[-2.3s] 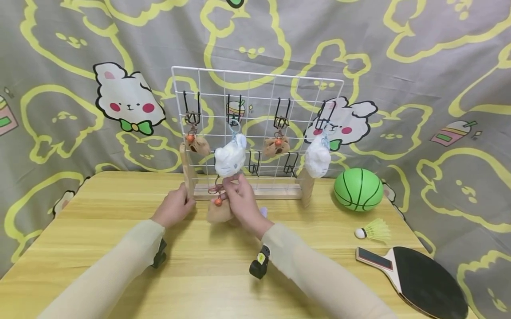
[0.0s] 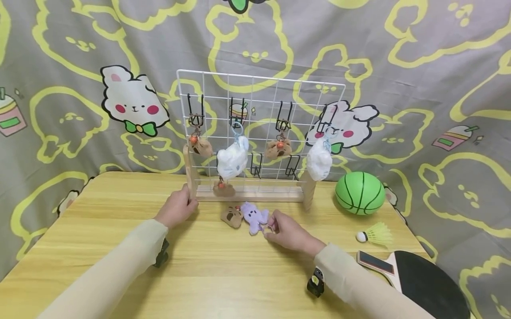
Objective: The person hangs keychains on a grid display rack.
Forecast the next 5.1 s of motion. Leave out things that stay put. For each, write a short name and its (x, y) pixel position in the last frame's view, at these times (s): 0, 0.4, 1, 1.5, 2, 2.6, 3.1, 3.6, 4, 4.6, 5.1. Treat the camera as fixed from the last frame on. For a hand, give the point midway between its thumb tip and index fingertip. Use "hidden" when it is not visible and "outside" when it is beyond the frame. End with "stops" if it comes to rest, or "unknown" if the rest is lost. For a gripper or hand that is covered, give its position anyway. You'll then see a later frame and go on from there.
purple plush bunny keychain: (254, 216) (255, 217) (263, 217) (271, 218) (266, 216) (260, 201) (258, 197) (253, 193) stops
right hand: (269, 234) (273, 234) (285, 214) (286, 201) (272, 195) (264, 178) (261, 177) (266, 184) (263, 204) (246, 214) (239, 212)

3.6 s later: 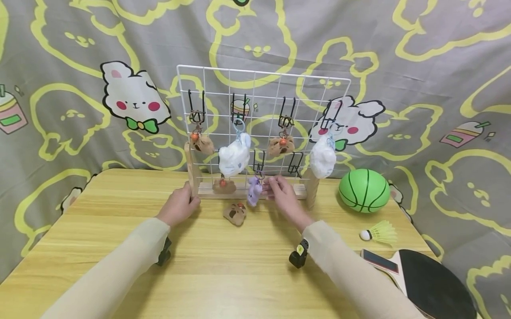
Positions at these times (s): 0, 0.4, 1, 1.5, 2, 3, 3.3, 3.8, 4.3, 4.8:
brown plush keychain with orange bead: (236, 214) (236, 214) (236, 214) (234, 214) (233, 216) (237, 225) (236, 228) (240, 226) (249, 226) (277, 217)
right hand: (268, 182) (266, 202) (248, 212) (241, 210) (240, 213) (246, 219) (247, 218) (257, 214) (263, 208) (287, 194)

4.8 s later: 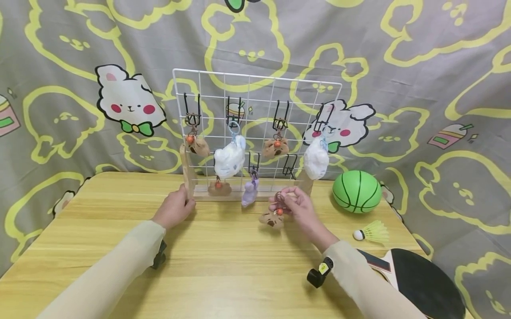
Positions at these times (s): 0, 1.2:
brown plush keychain with orange bead: (272, 218) (285, 198)
right hand: (282, 195) (295, 180)

